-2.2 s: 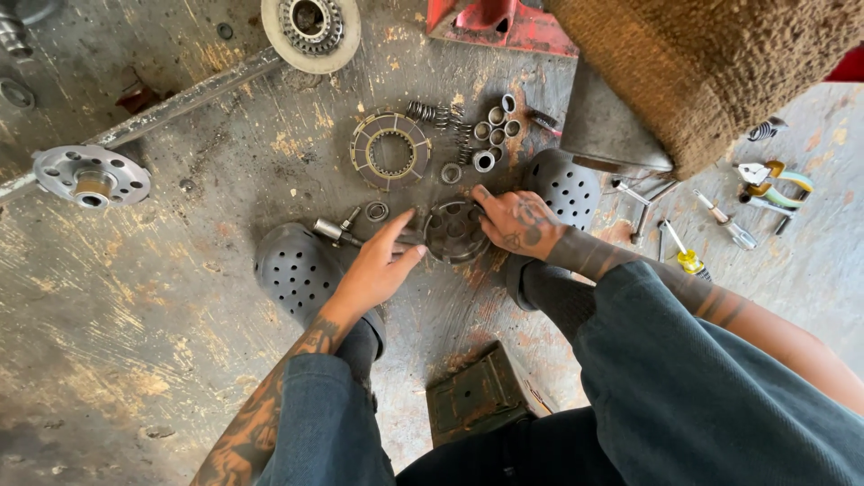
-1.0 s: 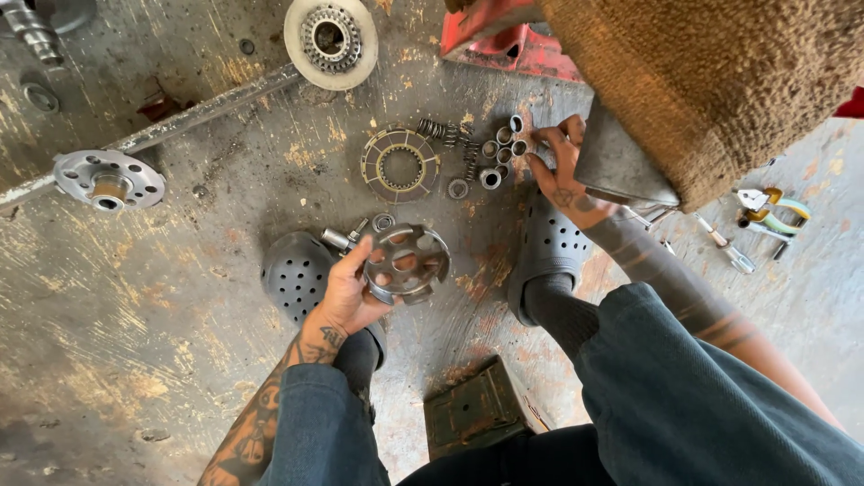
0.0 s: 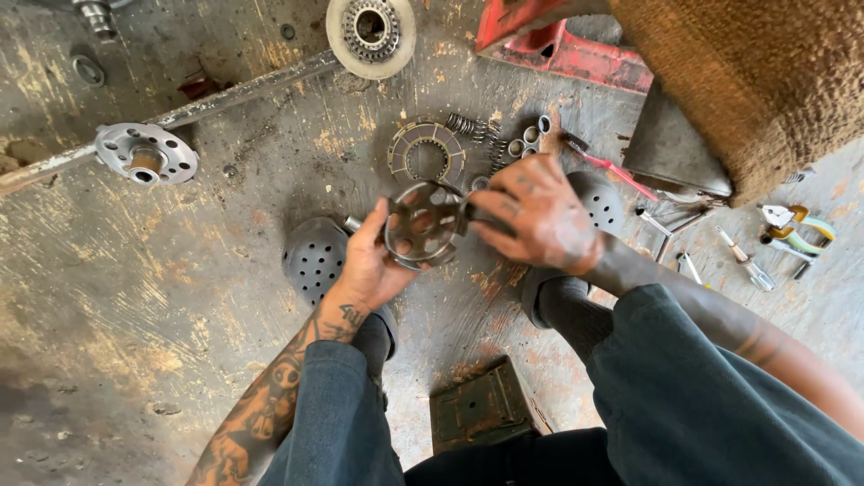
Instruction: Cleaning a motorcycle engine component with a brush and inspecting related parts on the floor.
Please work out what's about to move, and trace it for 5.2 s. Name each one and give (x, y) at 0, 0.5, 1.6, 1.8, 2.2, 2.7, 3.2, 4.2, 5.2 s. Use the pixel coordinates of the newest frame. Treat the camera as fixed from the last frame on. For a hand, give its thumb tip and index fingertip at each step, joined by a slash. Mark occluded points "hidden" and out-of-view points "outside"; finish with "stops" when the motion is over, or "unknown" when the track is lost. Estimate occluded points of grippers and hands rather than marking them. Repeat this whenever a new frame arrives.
dark slotted metal clutch basket: (425, 224) (435, 237) (432, 242) (429, 242) (436, 239) hidden hidden hidden hidden
silver clutch disc with central gear: (371, 31) (371, 31) (371, 31) (371, 31) (371, 31) (371, 31) (370, 19) (228, 36) hidden
red-handled brush: (610, 167) (610, 167) (610, 167) (610, 167) hidden hidden hidden (654, 174) hidden
small metal spring cup: hidden hidden (559, 178) (557, 169) (552, 158) (549, 152) hidden hidden hidden
left hand: (378, 189)/(421, 182) (404, 205)/(436, 203) (447, 249)/(425, 217) (443, 252)/(424, 216) (429, 262)/(414, 216) (396, 162)/(390, 87) (369, 80)/outside (163, 33)/(201, 2) unknown
right hand: (474, 223)/(474, 198) (457, 217)/(452, 199) (552, 189)/(564, 168) (555, 182)/(567, 159) (548, 171)/(555, 147) (545, 168)/(554, 142) (621, 176)/(616, 168) (620, 191)/(620, 170) unknown

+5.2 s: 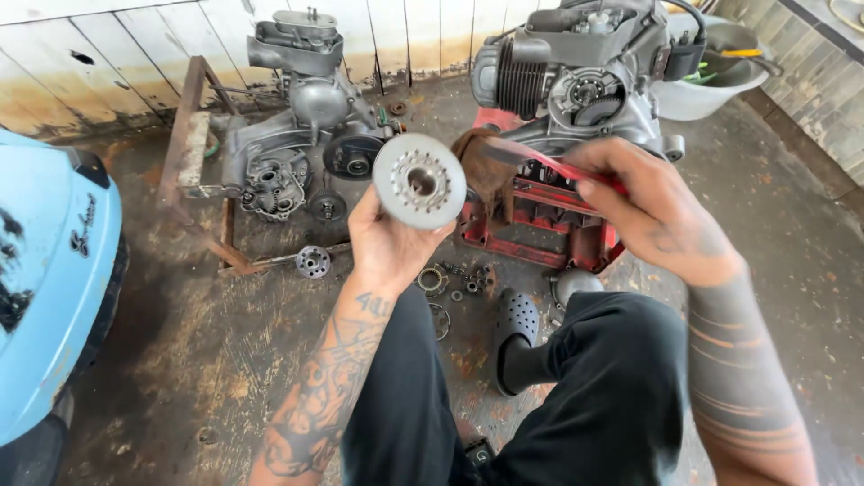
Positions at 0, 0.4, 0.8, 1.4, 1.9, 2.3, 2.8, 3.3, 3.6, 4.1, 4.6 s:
silver clutch disc with central gear: (420, 181) (457, 164) (443, 193) (455, 193) (456, 192) (454, 195) (430, 192) (424, 193) (425, 193) (430, 199) (423, 199)
red-handled brush: (551, 163) (491, 149) (467, 196) (486, 187) (467, 205) (494, 189) (462, 225) (495, 190) (496, 189) (457, 228) (500, 194)
left hand: (386, 179)/(419, 160) (425, 168)/(439, 161) (425, 190)/(428, 193) (443, 198)/(444, 185) (442, 197)/(443, 191) (430, 193)/(441, 182) (407, 197)/(414, 193) (402, 193)/(413, 190) (400, 193)/(412, 192) (405, 201)/(414, 204) (400, 197)/(411, 197)
right hand: (589, 190)/(575, 167) (498, 191)/(505, 185) (478, 208)/(479, 201) (493, 195)/(495, 194) (481, 215)/(481, 204) (506, 198)/(506, 191) (472, 234)/(470, 221) (512, 206)/(512, 196) (511, 203)/(512, 193) (472, 235)/(471, 224) (515, 208)/(516, 199)

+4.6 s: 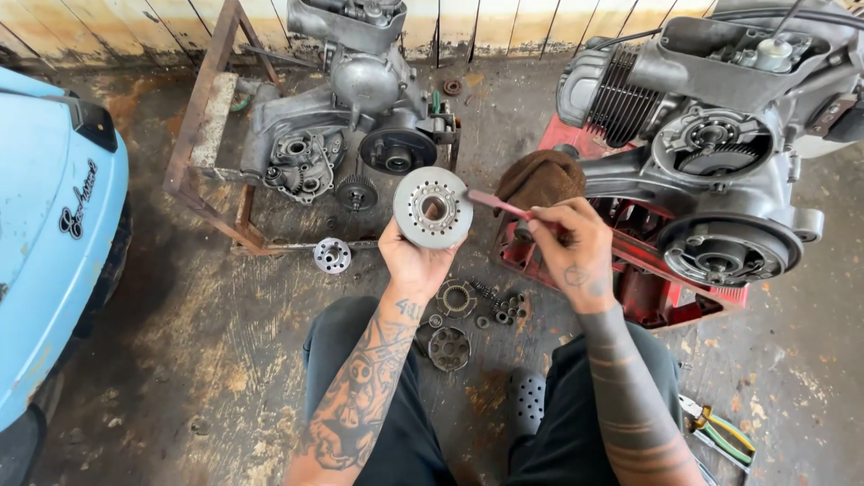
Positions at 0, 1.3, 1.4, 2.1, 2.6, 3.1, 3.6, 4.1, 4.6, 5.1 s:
silver clutch disc with central gear: (433, 208) (435, 219) (437, 219) (434, 218) (438, 222) (446, 226) (457, 232) (476, 241) (475, 237) (461, 232)
red-handled brush: (514, 209) (506, 217) (506, 219) (481, 242) (506, 223) (483, 238) (500, 228) (520, 211) (481, 250) (484, 262)
left hand: (410, 203)/(421, 204) (409, 208)/(421, 215) (411, 210)/(423, 214) (407, 208)/(419, 212) (412, 209)/(421, 218) (420, 207)/(430, 221) (434, 207)/(437, 226) (461, 205)/(479, 216) (455, 217)/(471, 230) (433, 217)/(448, 223)
right hand: (529, 225)/(531, 216) (521, 229)/(523, 224) (520, 229)/(526, 226) (504, 251)/(503, 245) (521, 234)/(524, 227) (506, 247)/(505, 239) (517, 237)/(518, 232) (535, 226)/(538, 217) (500, 257)/(500, 246) (502, 266)/(500, 258)

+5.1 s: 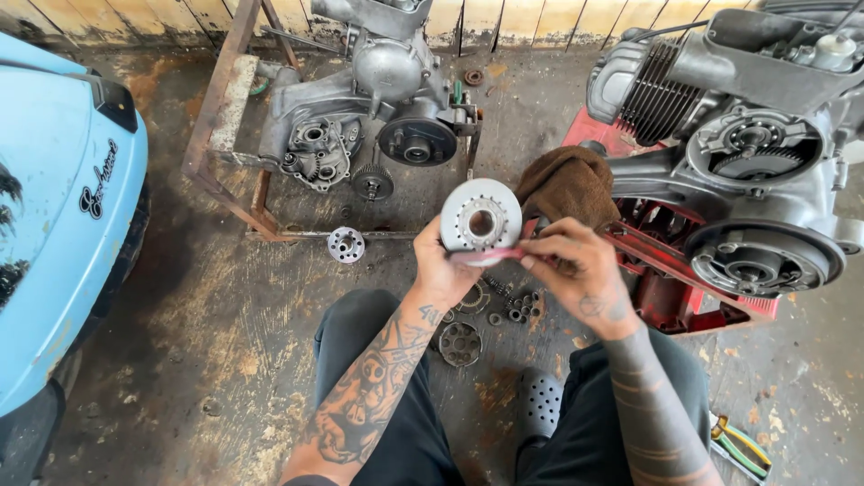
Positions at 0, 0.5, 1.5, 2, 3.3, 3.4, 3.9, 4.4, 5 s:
silver clutch disc with central gear: (481, 221) (451, 208) (454, 211) (450, 210) (454, 214) stops
red-handled brush: (502, 254) (512, 238) (495, 253) (532, 217) (531, 228) (524, 234) (508, 240) (519, 232) (533, 222)
left hand: (453, 205)/(468, 212) (421, 199)/(434, 202) (428, 197)/(438, 206) (425, 198)/(433, 205) (425, 204)/(443, 208) (424, 202)/(443, 207) (423, 197)/(438, 206) (425, 202)/(438, 208) (427, 202)/(438, 211)
right hand: (521, 259)/(519, 250) (530, 247)/(526, 243) (513, 260)/(510, 250) (546, 234)/(552, 226) (550, 244)/(553, 236) (541, 251)/(547, 241) (530, 256)/(530, 247) (537, 250)/(538, 241) (551, 243)/(557, 235)

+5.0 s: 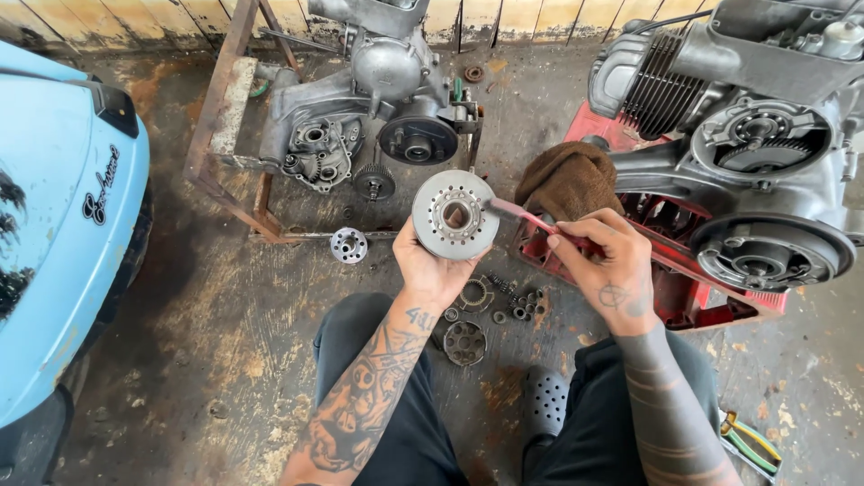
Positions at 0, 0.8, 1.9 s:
red-handled brush: (535, 220) (501, 252) (511, 240)
right hand: (552, 241)/(559, 232) (516, 267)/(516, 262) (525, 252)/(529, 245)

